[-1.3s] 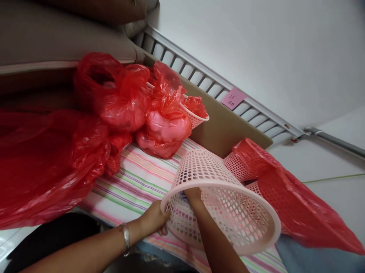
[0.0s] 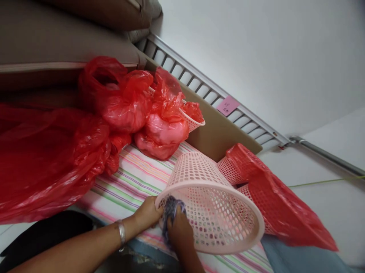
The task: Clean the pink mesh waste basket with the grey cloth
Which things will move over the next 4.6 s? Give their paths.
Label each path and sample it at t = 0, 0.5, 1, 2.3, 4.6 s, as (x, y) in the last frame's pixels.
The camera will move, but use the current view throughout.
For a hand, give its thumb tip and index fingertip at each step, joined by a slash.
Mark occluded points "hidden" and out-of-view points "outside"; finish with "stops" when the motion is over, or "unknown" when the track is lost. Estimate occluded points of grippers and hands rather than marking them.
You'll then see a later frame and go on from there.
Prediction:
pink mesh waste basket: (206, 203) (203, 197) (203, 194) (208, 199) (248, 227)
grey cloth: (171, 213) (167, 196) (174, 190) hidden outside
left hand: (163, 207)/(166, 211) (155, 195)/(159, 196) (153, 194)/(157, 194) (160, 210)/(163, 214) (260, 206)/(261, 203)
right hand: (172, 215)/(177, 204) (169, 186)/(171, 181) (174, 181)/(174, 178) unknown

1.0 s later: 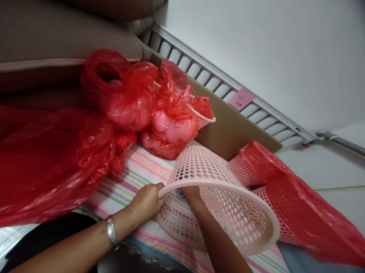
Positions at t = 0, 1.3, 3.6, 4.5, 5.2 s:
pink mesh waste basket: (216, 200) (220, 204) (276, 248) outside outside
grey cloth: (182, 191) hidden outside (269, 256) (268, 244)
left hand: (159, 197)/(164, 196) (167, 213)/(170, 218) (290, 221)/(291, 217) outside unknown

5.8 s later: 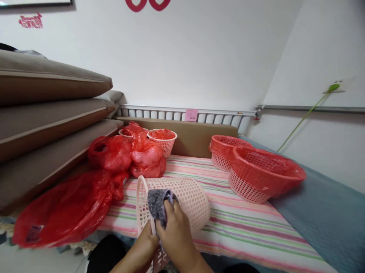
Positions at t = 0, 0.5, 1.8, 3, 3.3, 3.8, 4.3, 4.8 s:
grey cloth: (160, 207) (204, 194) (210, 196) (194, 195) (204, 194) (164, 201) (212, 196) (198, 197)
left hand: (170, 237)/(173, 211) (175, 251)/(179, 214) (177, 246)/(179, 215) (165, 236)/(164, 207) (168, 227)/(163, 197) (166, 234)/(162, 196) (172, 244)/(163, 206) (168, 227)/(164, 194)
right hand: (166, 215)/(166, 198) (203, 193)/(206, 187) (210, 196)/(213, 190) (196, 197)/(196, 187) (205, 193)/(207, 186) (165, 200)/(167, 185) (210, 196)/(213, 190) (196, 198)/(199, 189)

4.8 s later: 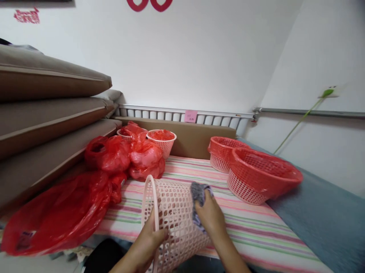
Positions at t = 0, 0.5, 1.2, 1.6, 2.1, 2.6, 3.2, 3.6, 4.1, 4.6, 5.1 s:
pink mesh waste basket: (176, 220) (178, 222) (182, 213) (184, 218) (183, 220) (185, 218) (184, 220) (182, 221) (185, 218) (182, 220) (184, 221)
grey cloth: (200, 199) (188, 202) (158, 206) (214, 201) (218, 202) (164, 206) (218, 202) (222, 203) (162, 204) (218, 202) (172, 202)
left hand: (171, 231)/(165, 197) (173, 244)/(159, 212) (172, 248)/(172, 225) (176, 252)/(172, 218) (173, 226)/(161, 199) (171, 239)/(162, 205) (177, 235)/(165, 203) (174, 226)/(162, 198) (173, 236)/(161, 205) (175, 233)/(162, 203) (175, 237)/(165, 207)
right hand: (198, 200)/(200, 191) (193, 210)/(191, 195) (159, 214)/(159, 196) (213, 202)/(215, 194) (217, 201)/(220, 195) (166, 210)/(165, 193) (217, 202)/(220, 196) (220, 201)/(223, 196) (165, 208)/(164, 192) (220, 203)/(222, 196) (174, 201)/(176, 187)

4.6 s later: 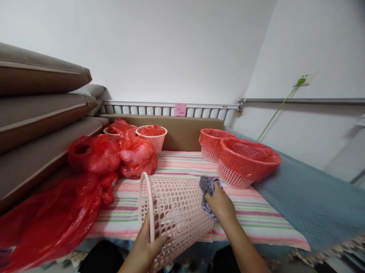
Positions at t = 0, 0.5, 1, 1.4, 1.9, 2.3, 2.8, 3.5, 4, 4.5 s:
grey cloth: (209, 191) (164, 198) (208, 190) (207, 192) (152, 202) (205, 191) (184, 192) (206, 192) (202, 187) (164, 196)
left hand: (167, 228)/(154, 200) (167, 232)/(158, 203) (170, 241)/(162, 209) (167, 221)/(159, 194) (167, 231)/(156, 201) (169, 232)/(160, 203) (166, 222)/(153, 195) (169, 230)/(156, 200) (167, 226)/(152, 195) (167, 229)/(154, 199)
right hand: (211, 192)/(213, 185) (166, 196)/(167, 182) (206, 192)/(208, 184) (205, 192)/(207, 185) (156, 207)/(154, 191) (205, 191)/(207, 184) (184, 193)/(185, 183) (205, 192)/(207, 184) (200, 186)/(202, 180) (170, 198)/(169, 183)

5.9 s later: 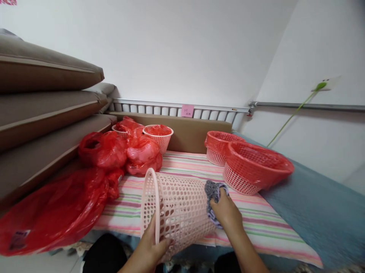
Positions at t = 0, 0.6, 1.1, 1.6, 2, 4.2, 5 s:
pink mesh waste basket: (178, 211) (179, 208) (179, 210) (178, 206) (173, 210) (172, 189) (177, 189)
grey cloth: (215, 198) (159, 198) (214, 195) (155, 197) (212, 194) (202, 185) (163, 192)
left hand: (172, 230)/(160, 200) (171, 227)/(163, 203) (173, 222)/(164, 196) (167, 227)/(160, 200) (170, 232)/(167, 206) (168, 198)/(164, 190) (170, 217)/(166, 206)
right hand: (214, 197)/(217, 191) (159, 203)/(158, 188) (216, 195)/(218, 189) (156, 204)/(155, 189) (211, 193)/(213, 186) (202, 186)/(205, 180) (167, 200)/(164, 186)

